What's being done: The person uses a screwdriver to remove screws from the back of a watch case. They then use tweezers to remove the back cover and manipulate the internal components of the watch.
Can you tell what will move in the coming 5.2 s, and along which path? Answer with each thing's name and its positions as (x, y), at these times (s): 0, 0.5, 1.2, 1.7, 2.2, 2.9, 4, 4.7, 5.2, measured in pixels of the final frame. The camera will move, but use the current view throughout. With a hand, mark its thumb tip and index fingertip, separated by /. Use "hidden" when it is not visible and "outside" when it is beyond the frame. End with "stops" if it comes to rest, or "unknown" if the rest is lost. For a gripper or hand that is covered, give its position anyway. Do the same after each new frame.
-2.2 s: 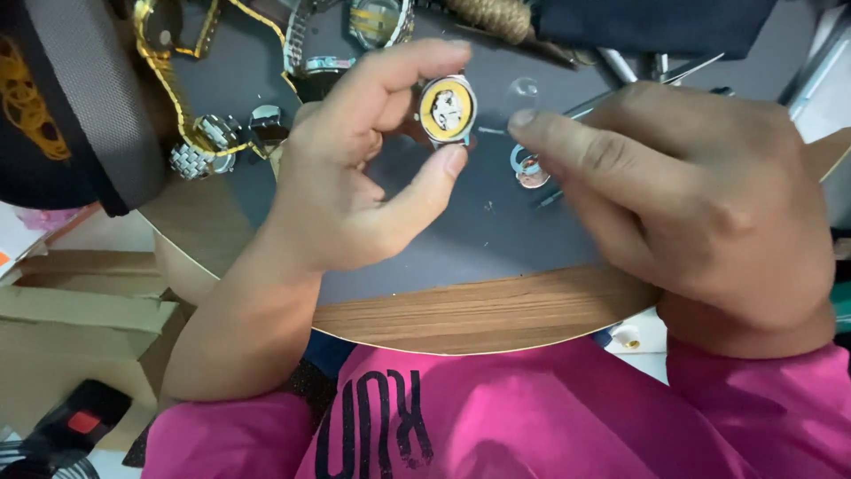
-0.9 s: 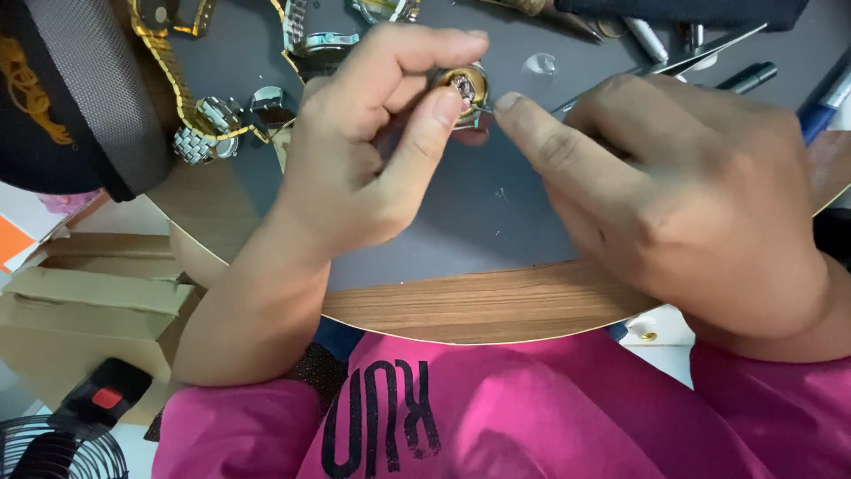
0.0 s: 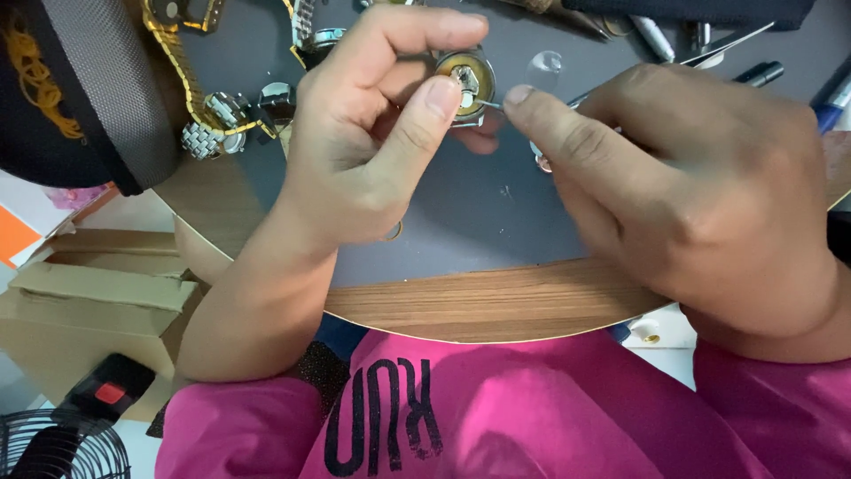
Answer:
open watch case with gold inner ring: (464, 85) (467, 84) (463, 83) (453, 83) (447, 83) (467, 104) (489, 124) (384, 64) (458, 157)
silver precision screwdriver with blue band: (495, 105) (495, 102) (490, 101) (489, 104) (510, 127) (539, 159) (549, 156) (504, 133) (632, 48)
tiny silver button battery: (467, 100) hidden hidden hidden hidden hidden hidden hidden (506, 113)
left hand: (453, 88)/(472, 34) (457, 91)/(472, 34) (450, 86)/(471, 27) (455, 94)/(464, 33) (447, 94)/(461, 32) (443, 97)/(478, 45) (475, 129)/(509, 80) (345, 53)/(388, 10) (438, 146)/(460, 139)
right hand: (581, 97)/(521, 95) (587, 103)/(518, 93) (556, 112)/(518, 90) (545, 123)/(512, 87) (571, 132)/(481, 97) (527, 133)/(496, 103) (519, 148)/(491, 151) (517, 122)/(502, 110) (614, 69)/(579, 17)

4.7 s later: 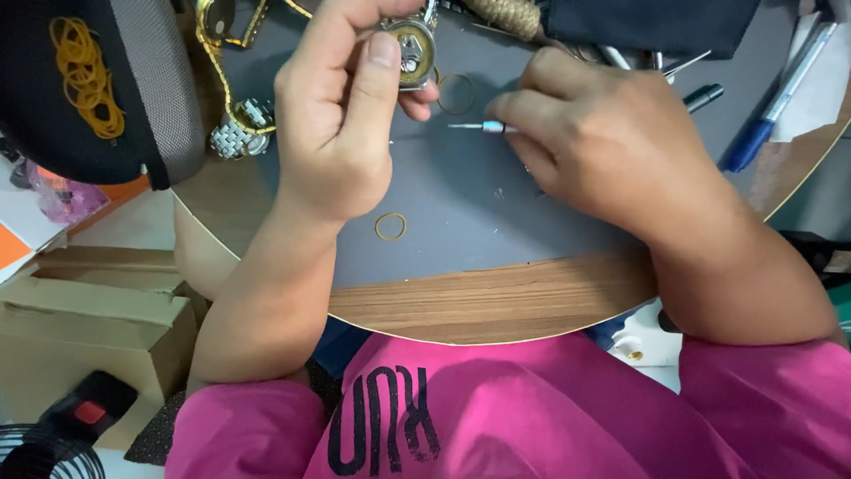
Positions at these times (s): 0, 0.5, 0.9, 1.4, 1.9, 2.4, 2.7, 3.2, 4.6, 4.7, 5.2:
open watch case with gold inner ring: (411, 53) (465, 136) (480, 145) (468, 143) stops
silver precision screwdriver with blue band: (500, 128) (602, 52) (638, 96) (663, 65) (579, 119) (570, 132) (568, 134) (564, 141) stops
left hand: (383, 40)/(415, 13) (449, 127)/(468, 120) (477, 148)/(484, 140) (457, 174)/(474, 117) (465, 171)/(466, 131) (471, 170)/(447, 139) (471, 169)/(446, 142) (470, 165)/(448, 142) stops
right hand: (511, 119)/(498, 108) (589, 68)/(560, 29) (634, 61)/(612, 73) (654, 71)/(626, 57) (522, 141)/(513, 124) (517, 146)/(513, 134) (518, 141)/(510, 139) (520, 136)/(508, 146) stops

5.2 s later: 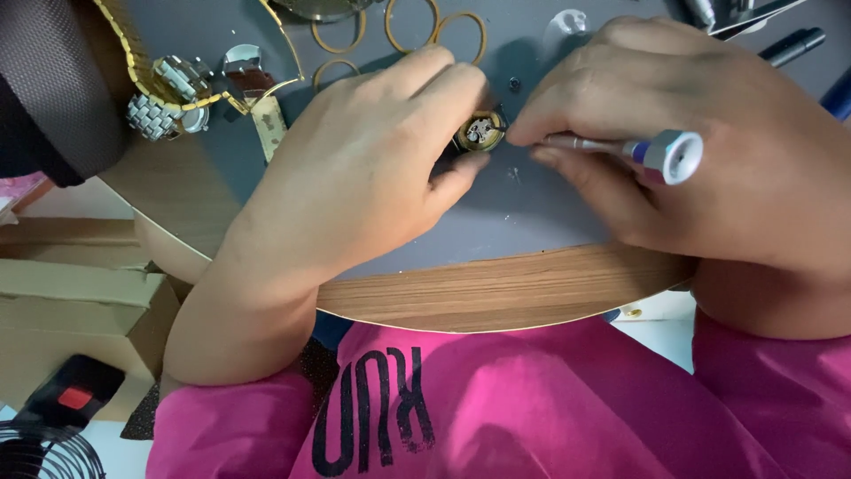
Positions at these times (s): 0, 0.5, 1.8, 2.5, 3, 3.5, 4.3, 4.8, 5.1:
open watch case with gold inner ring: (480, 129) (480, 131) (473, 183) hidden hidden (472, 170) (472, 162) stops
silver precision screwdriver with blue band: (602, 146) (592, 165) (534, 188) (552, 251) (520, 216) (495, 189) (492, 178) (490, 175) (500, 171)
left hand: (476, 153)/(442, 130) (473, 154)/(452, 125) (501, 187)/(473, 184) (494, 186)/(478, 180) (493, 183)/(476, 176) (478, 195)/(455, 159) (477, 185)/(435, 161) stops
right hand: (549, 134)/(526, 145) (539, 139)/(523, 148) (525, 199)/(501, 196) (527, 287)/(539, 176) (506, 200)/(605, 207) (529, 178)/(613, 193) (521, 155)/(608, 181) (508, 169)/(598, 170) (515, 166)/(604, 172)

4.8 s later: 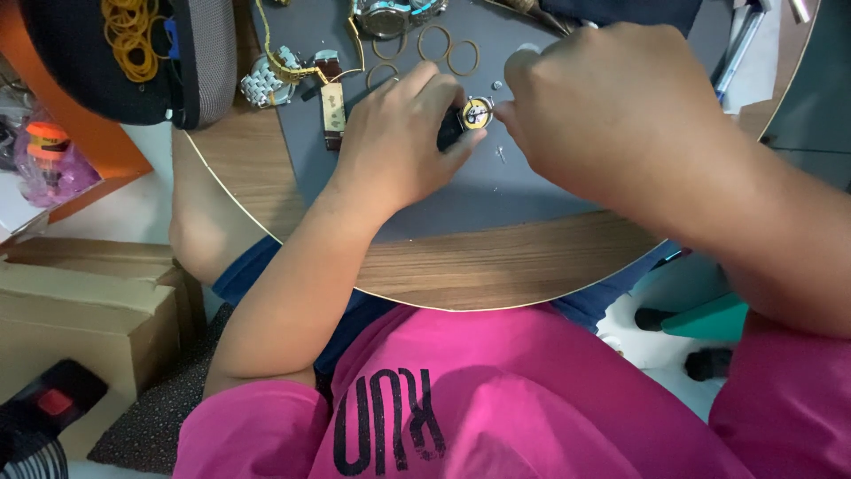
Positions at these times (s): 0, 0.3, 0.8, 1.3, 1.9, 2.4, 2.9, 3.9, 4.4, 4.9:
silver precision screwdriver with blue band: (491, 112) (497, 108) (518, 104) (550, 98) (542, 99) (541, 99) (540, 100) (537, 101) (526, 99) (495, 107)
right hand: (503, 105)/(561, 103) (507, 102)/(564, 103) (517, 105)/(571, 108) (544, 107)/(578, 99) (540, 110)/(562, 97) (539, 108)/(566, 99) (537, 108)/(567, 96) (532, 107)/(566, 96) (527, 98)/(562, 94) (504, 109)/(572, 105)

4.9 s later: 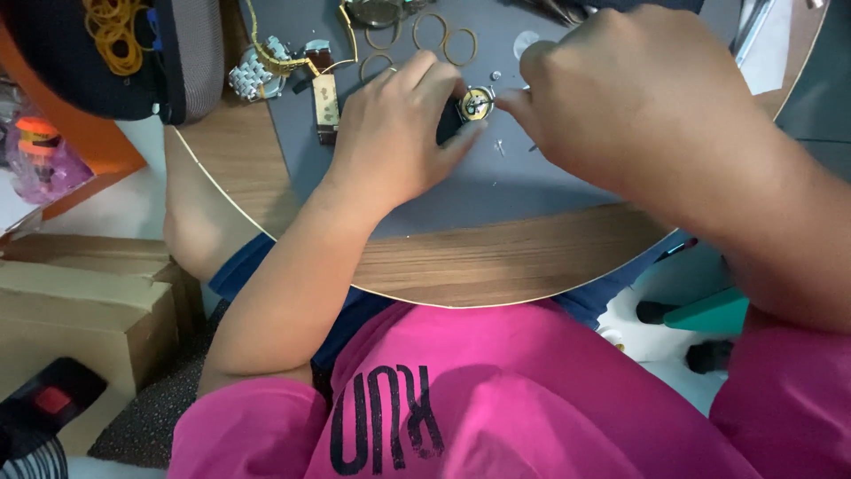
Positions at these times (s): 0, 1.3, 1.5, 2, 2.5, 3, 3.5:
silver precision screwdriver with blue band: (495, 98) (502, 95) (503, 97) (533, 96) (543, 95) (596, 81) (570, 84)
right hand: (504, 100)/(576, 96) (517, 82)/(581, 95) (522, 85)/(579, 100) (515, 98)/(576, 97) (524, 100)/(583, 101) (554, 72)/(631, 104) (534, 78)/(602, 101)

